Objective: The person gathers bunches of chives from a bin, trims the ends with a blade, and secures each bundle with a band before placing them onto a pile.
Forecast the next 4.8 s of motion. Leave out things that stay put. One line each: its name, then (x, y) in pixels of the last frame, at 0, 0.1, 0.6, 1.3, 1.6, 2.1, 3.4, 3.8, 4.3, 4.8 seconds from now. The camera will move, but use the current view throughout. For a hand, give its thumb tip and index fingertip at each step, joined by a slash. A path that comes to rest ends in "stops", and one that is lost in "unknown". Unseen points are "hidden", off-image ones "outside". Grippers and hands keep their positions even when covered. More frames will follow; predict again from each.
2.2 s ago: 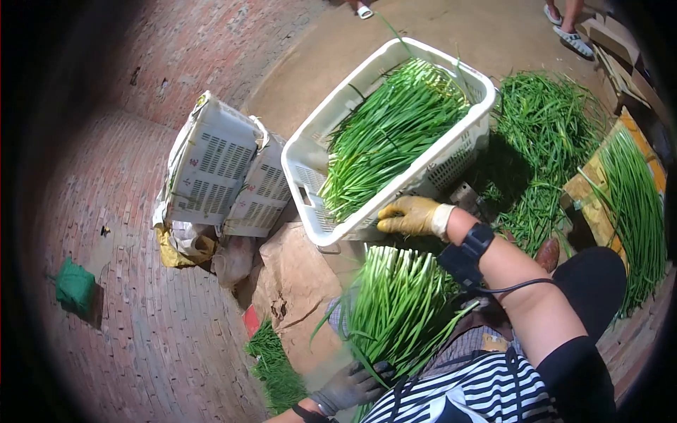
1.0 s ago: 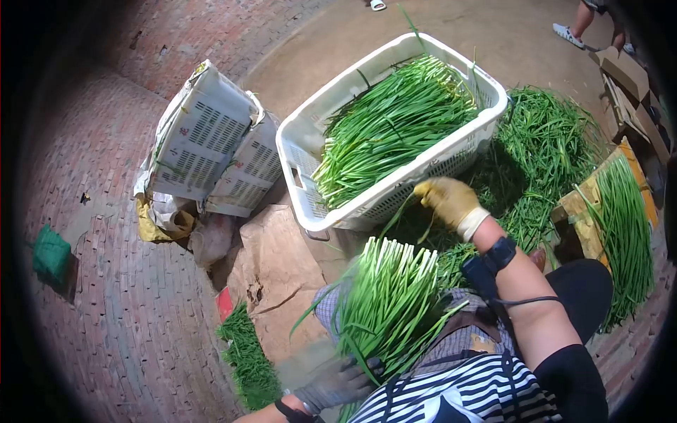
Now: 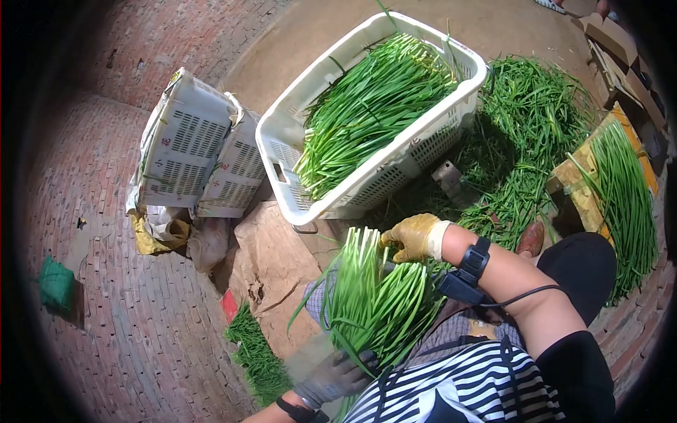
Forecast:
handful of green chives: (372, 299) (373, 299) (374, 298) (377, 296) (376, 296) (375, 301) (344, 299) stops
left hand: (357, 379)/(370, 375) (357, 379)/(371, 374) (358, 380)/(371, 375) (357, 378)/(369, 375) (351, 379)/(368, 374) (354, 378)/(370, 375) (350, 378)/(358, 373) (353, 379)/(357, 375) (351, 379)/(355, 376) (352, 377)/(360, 370)
right hand: (396, 260)/(386, 246) (395, 267)/(384, 250) (404, 265)/(393, 264) (375, 241)/(375, 239) (385, 243)/(379, 246) (373, 255)/(368, 243) (390, 267)/(383, 263) (386, 272)/(379, 267) (445, 195)/(445, 181) (420, 240)/(420, 245)

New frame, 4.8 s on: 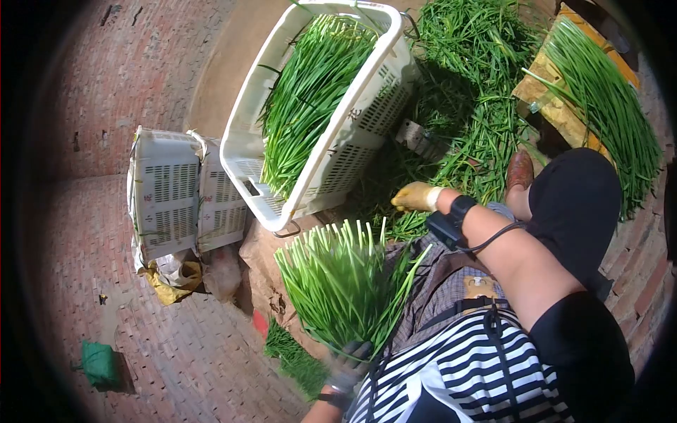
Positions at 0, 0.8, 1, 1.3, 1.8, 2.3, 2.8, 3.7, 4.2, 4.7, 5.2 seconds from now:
handful of green chives: (341, 288) (343, 284) (342, 286) (343, 287) (344, 286) (360, 291) (368, 280) (361, 256) (368, 270) (366, 273) (362, 287)
left hand: (366, 361)/(371, 353) (369, 364)/(375, 358) (369, 362)/(374, 356) (368, 362)/(375, 356) (368, 363)/(376, 357) (316, 350)/(307, 335) (281, 277)/(262, 246) (429, 276)/(433, 264) (243, 277)/(241, 270) (275, 296)/(274, 288) (344, 277)/(336, 263)
right hand: (392, 208)/(396, 213) (426, 215)/(434, 195) (439, 266)/(434, 238) (399, 265)/(395, 225) (379, 234)/(390, 208) (371, 208)/(358, 218) (381, 198)/(365, 211) (385, 183)/(367, 204) (399, 171)/(368, 194) (394, 174)/(363, 188) (375, 185)/(352, 187)

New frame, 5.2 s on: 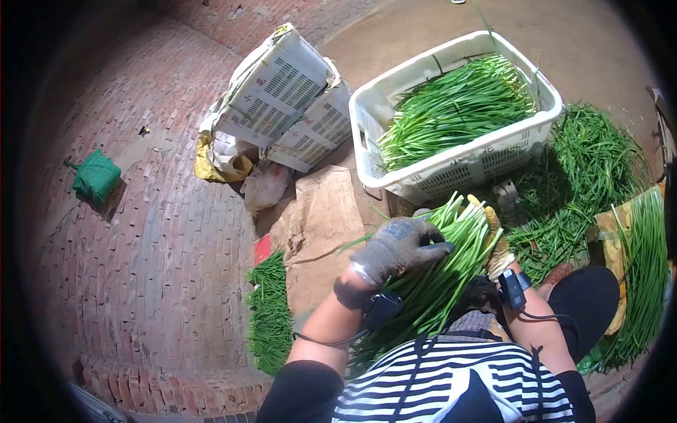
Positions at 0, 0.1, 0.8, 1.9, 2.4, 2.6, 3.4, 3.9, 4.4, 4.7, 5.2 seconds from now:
handful of green chives: (436, 270) (436, 270) (466, 261) (480, 262) (579, 184) (588, 184) hidden (647, 213) (663, 227) (656, 229) hidden
left hand: (447, 249)/(440, 238) (451, 235)/(446, 211) (468, 251)/(477, 228) (487, 277)/(487, 202) (517, 168)/(485, 83) (584, 222)/(581, 161) unknown
right hand: (489, 207)/(468, 197) (489, 206)/(469, 196) (511, 195)/(488, 176) (485, 247)/(482, 213) (587, 162)/(591, 139) (560, 148)/(572, 121) unknown

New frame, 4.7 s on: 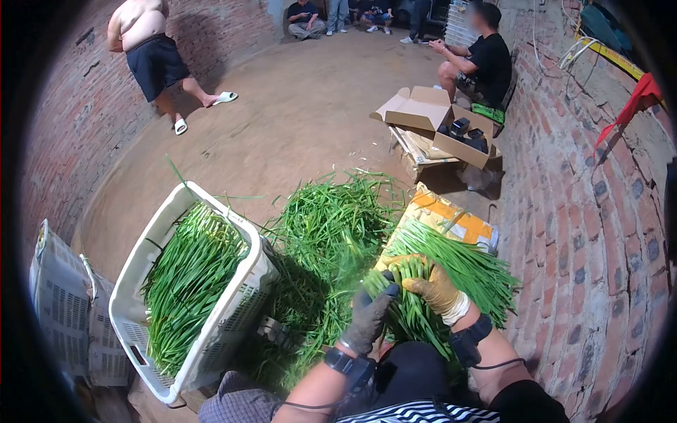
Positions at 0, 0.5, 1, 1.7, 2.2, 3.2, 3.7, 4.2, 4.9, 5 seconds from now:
handful of green chives: (410, 301) (462, 319) (442, 276) (440, 270) hidden hidden hidden hidden hidden hidden
large bundle of chives: (460, 270) (460, 270) (460, 270) (460, 270) (436, 282) (434, 292) (436, 304) (431, 301) (434, 296) (436, 294)
small bunch of chives: hidden (246, 320) (125, 310) (179, 310) stops
shiny tie band: (375, 287) (375, 287) (375, 287) (375, 287) hidden hidden (410, 288) (415, 279) (419, 274) (421, 273)
left hand: (397, 290)/(396, 278) (176, 302)/(186, 291) (160, 290)/(158, 276) (345, 316)/(332, 307) (391, 307)/(385, 312) (408, 301)/(401, 306) (421, 302)/(418, 310) (419, 295)/(413, 296) (417, 306)/(415, 305) (409, 305)/(410, 299)
right hand: (401, 287)/(391, 262) (541, 265)/(537, 252) (426, 258)/(434, 242) (406, 288)/(429, 243) (436, 250)/(440, 232) (443, 228)/(442, 237) (394, 336)/(395, 332) (439, 279)/(432, 273) (401, 250)/(398, 253) (411, 249)/(408, 252)

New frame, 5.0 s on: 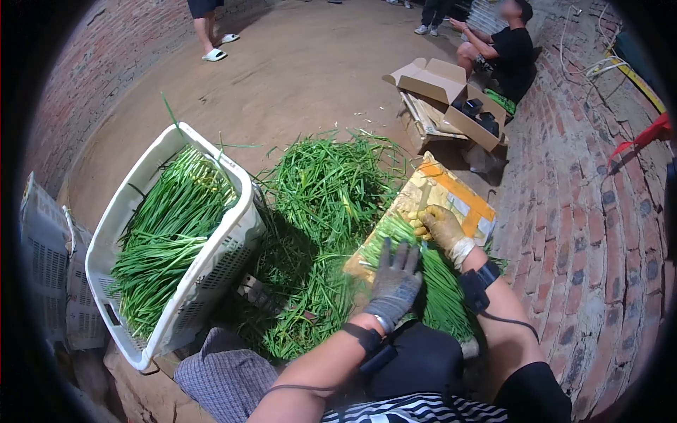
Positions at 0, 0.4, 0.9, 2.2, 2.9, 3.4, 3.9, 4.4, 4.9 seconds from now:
large bundle of chives: (432, 270) (441, 261) (441, 260) (455, 265) (455, 259) (464, 259) (495, 259) (459, 242) (465, 244)
shiny tie band: (424, 244) (420, 248) (421, 250) (417, 250) (419, 240) (417, 243) (426, 293) (396, 270) (398, 265)
left hand: (412, 278)/(413, 271) (401, 277)/(405, 271) (403, 275)/(408, 266) (406, 273)/(410, 265) (417, 275)/(417, 266) (412, 264)/(411, 258) (415, 279)/(420, 236) (408, 252)/(398, 244) (410, 291)/(396, 242)
right hand: (420, 217)/(415, 219) (420, 266)/(420, 264) (423, 264)/(426, 271) (430, 258)/(431, 250) (421, 254)/(422, 251) (413, 271)/(413, 254) (445, 245)/(443, 240) (466, 282)/(459, 283) (438, 283)/(441, 284)

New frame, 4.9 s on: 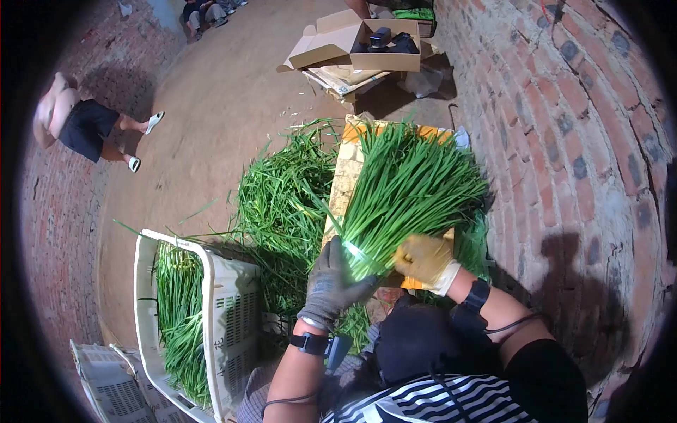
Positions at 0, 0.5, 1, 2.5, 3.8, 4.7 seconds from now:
large bundle of chives: (402, 206) (397, 204) (395, 204) (382, 212) (381, 212) (368, 142)
left hand: (371, 281)/(333, 238) (365, 275)/(328, 238) (363, 273)/(330, 238) (358, 314)/(359, 300) (342, 282)/(341, 267) (359, 249)/(344, 216)
right hand: (399, 258)/(406, 255) (410, 265)/(414, 250) (433, 239)/(434, 235) (380, 282)/(380, 268) (384, 281)/(386, 270) (401, 230)/(395, 209)

